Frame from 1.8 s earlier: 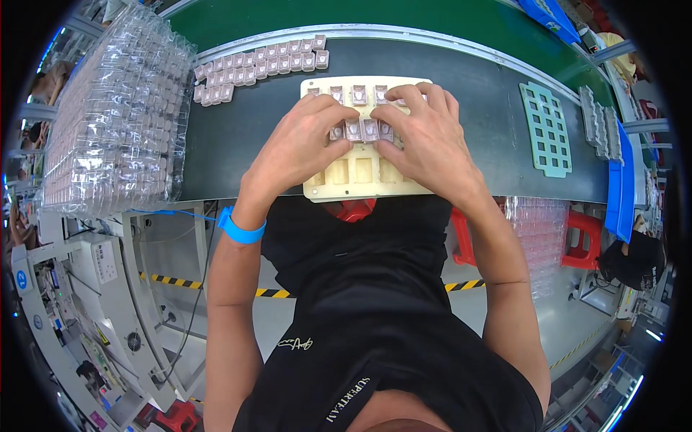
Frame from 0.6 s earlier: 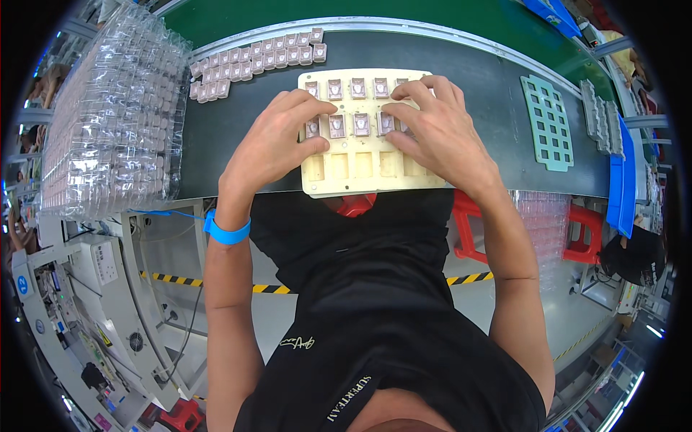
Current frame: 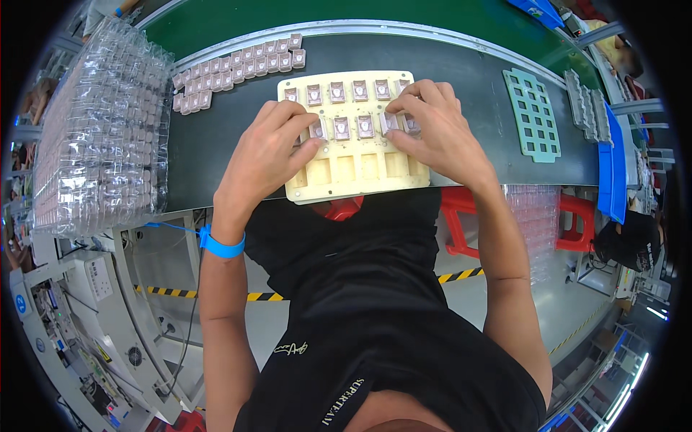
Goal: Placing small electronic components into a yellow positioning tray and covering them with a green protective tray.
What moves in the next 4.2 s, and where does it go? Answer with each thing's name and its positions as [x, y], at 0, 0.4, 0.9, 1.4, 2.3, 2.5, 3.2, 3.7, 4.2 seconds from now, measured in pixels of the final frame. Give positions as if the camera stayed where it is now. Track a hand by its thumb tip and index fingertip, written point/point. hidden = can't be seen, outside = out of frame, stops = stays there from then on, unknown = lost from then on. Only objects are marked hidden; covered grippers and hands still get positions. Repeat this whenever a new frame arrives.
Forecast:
left hand: [318, 141]/[313, 120] [313, 139]/[310, 119] [317, 138]/[313, 120] [297, 142]/[295, 113] [290, 145]/[289, 119] [290, 145]/[290, 121] [292, 141]/[291, 117] [290, 143]/[286, 115] [262, 80]/[262, 69]
right hand: [395, 133]/[395, 111] [395, 135]/[394, 112] [421, 135]/[419, 108] [418, 136]/[417, 110] [418, 103]/[413, 81] [421, 104]/[418, 83] [392, 95]/[388, 76] [391, 101]/[389, 82] [311, 68]/[309, 48]

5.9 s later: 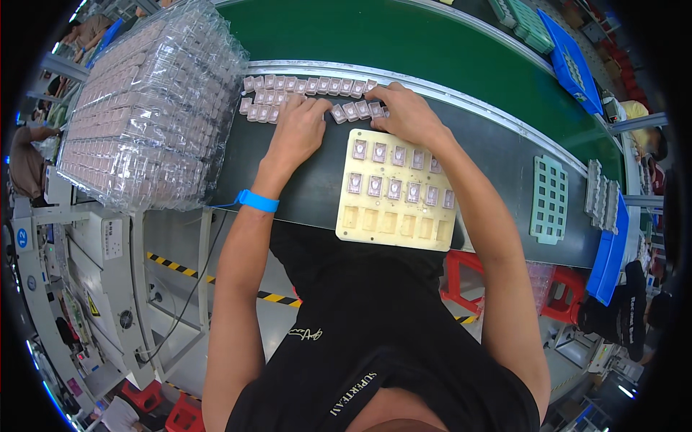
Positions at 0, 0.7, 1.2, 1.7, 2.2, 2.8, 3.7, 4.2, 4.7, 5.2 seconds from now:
bunch of small pink components: [350, 111] [360, 112] [388, 171] [393, 221] [396, 222] stops
left hand: [319, 119]/[328, 108] [351, 123]/[350, 103] [369, 180]/[376, 157] [367, 231]/[380, 208] [378, 230]/[384, 208] [378, 231]/[386, 208] [345, 231]/[357, 201] [360, 230]/[363, 204] [356, 230]/[364, 204] [345, 225]/[352, 201]
right hand: [376, 122]/[370, 96] [372, 123]/[363, 101] [402, 181]/[402, 158] [407, 235]/[408, 211] [413, 234]/[414, 212] [420, 235]/[423, 218] [428, 237]/[425, 218] [439, 240]/[441, 212] [443, 241]/[447, 218] [446, 240]/[451, 217]

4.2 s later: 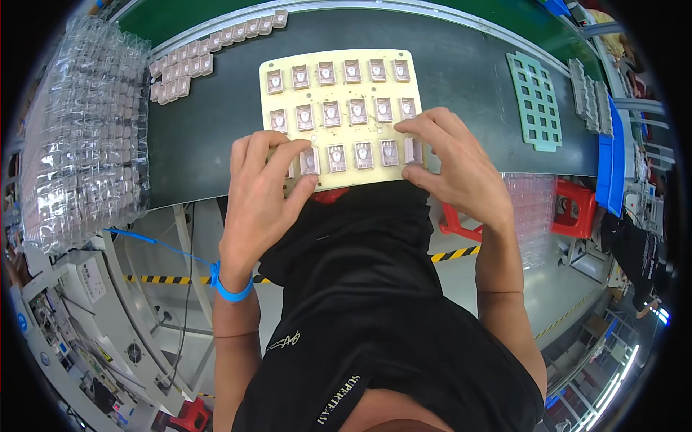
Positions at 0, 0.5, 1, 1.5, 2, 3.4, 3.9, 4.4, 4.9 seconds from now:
green protective tray with windows: [535, 102] [535, 102] [535, 102] [535, 102] [535, 102] [535, 102] [535, 102] [545, 105] [527, 147]
left hand: [308, 179]/[302, 147] [303, 180]/[302, 146] [289, 178]/[287, 147] [282, 179]/[286, 151] [284, 181]/[288, 154] [272, 185]/[265, 161] [281, 179]/[275, 156] [274, 178]/[272, 150] [281, 175]/[275, 145]
right hand: [412, 167]/[405, 129] [418, 167]/[416, 136] [422, 165]/[421, 135] [416, 124]/[417, 98] [417, 124]/[415, 95] [409, 168]/[405, 139] [412, 163]/[408, 134] [518, 134]/[528, 128] [534, 189]/[543, 191]

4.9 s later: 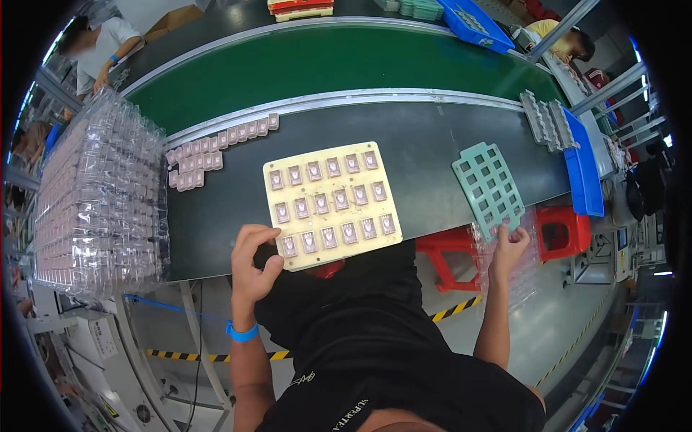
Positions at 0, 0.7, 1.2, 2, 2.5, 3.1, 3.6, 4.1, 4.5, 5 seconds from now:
green protective tray with windows: [489, 190] [392, 165] [308, 204] [322, 207] [323, 206] [325, 204] [325, 205] [326, 206] [325, 203] [343, 116]
yellow positioning tray: [332, 205] [332, 205] [332, 205] hidden hidden hidden hidden [326, 208] [325, 206] [345, 125]
left hand: [283, 256]/[276, 231] [248, 222]/[252, 209] [263, 228]/[257, 209] [256, 238]/[258, 216] [257, 237]/[259, 215] [254, 236]/[255, 214] [257, 232]/[261, 216] [264, 230]/[268, 220] [261, 233]/[265, 223] [231, 214]/[231, 197]
right hand: [506, 224]/[516, 222] [480, 187]/[457, 192] [396, 197]/[394, 188] [392, 210]/[395, 187] [391, 209]/[393, 186] [390, 205]/[393, 183] [396, 199]/[391, 194] [392, 201]/[381, 204] [396, 195]/[385, 191] [412, 122]/[402, 122]

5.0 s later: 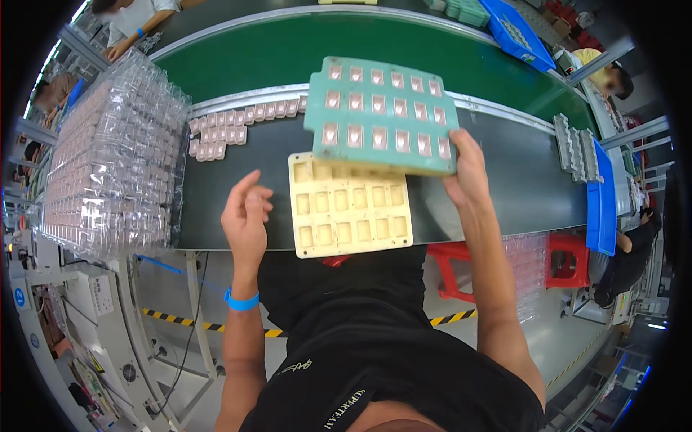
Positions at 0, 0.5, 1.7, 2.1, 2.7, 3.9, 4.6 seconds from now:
green protective tray with windows: [384, 112] [346, 50] [287, 54] stops
yellow positioning tray: [384, 121] [346, 57] [288, 61] stops
stack of green protective trays: [467, 10] [467, 10] [464, 7] [465, 16] [469, 15] [499, 132] [482, 155]
left hand: [254, 191]/[257, 173] [257, 210]/[253, 195] [242, 229]/[244, 218] [238, 236]/[239, 223] [243, 235]/[244, 222] [262, 205]/[265, 194] [266, 197]/[267, 188]
right hand: [450, 131]/[440, 129] [389, 48]/[385, 49] [454, 16]/[458, 8] [458, 11]/[460, 3] [457, 19]/[461, 11] [504, 177]/[508, 163] [437, 172]/[436, 158]

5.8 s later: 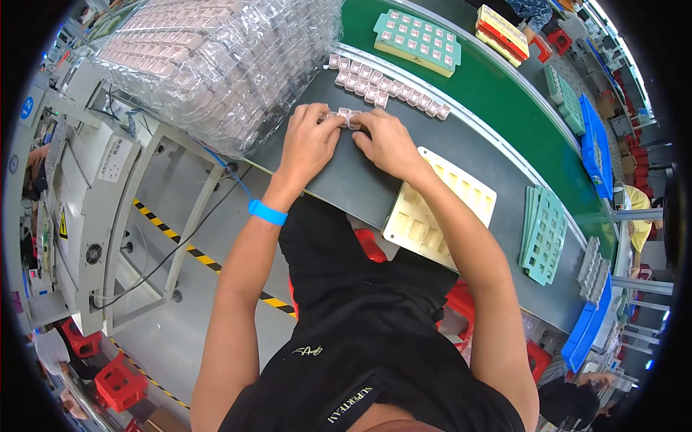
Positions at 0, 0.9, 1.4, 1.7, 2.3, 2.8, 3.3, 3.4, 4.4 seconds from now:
bunch of small pink components: [346, 118] [356, 124] [366, 130] [372, 129] [388, 140] [461, 186] [455, 182] stops
left hand: [334, 129]/[340, 117] [336, 135]/[337, 107] [353, 134]/[352, 126] [355, 132]/[352, 127] [375, 145]/[379, 128] [444, 183]/[453, 169] [432, 180]/[441, 163] [432, 180]/[441, 163] [411, 163]/[421, 143]
right hand: [358, 135]/[356, 122] [373, 132]/[371, 106] [381, 139]/[372, 117] [381, 135]/[370, 115] [404, 152]/[401, 131] [465, 201]/[470, 181] [461, 200]/[467, 177] stops

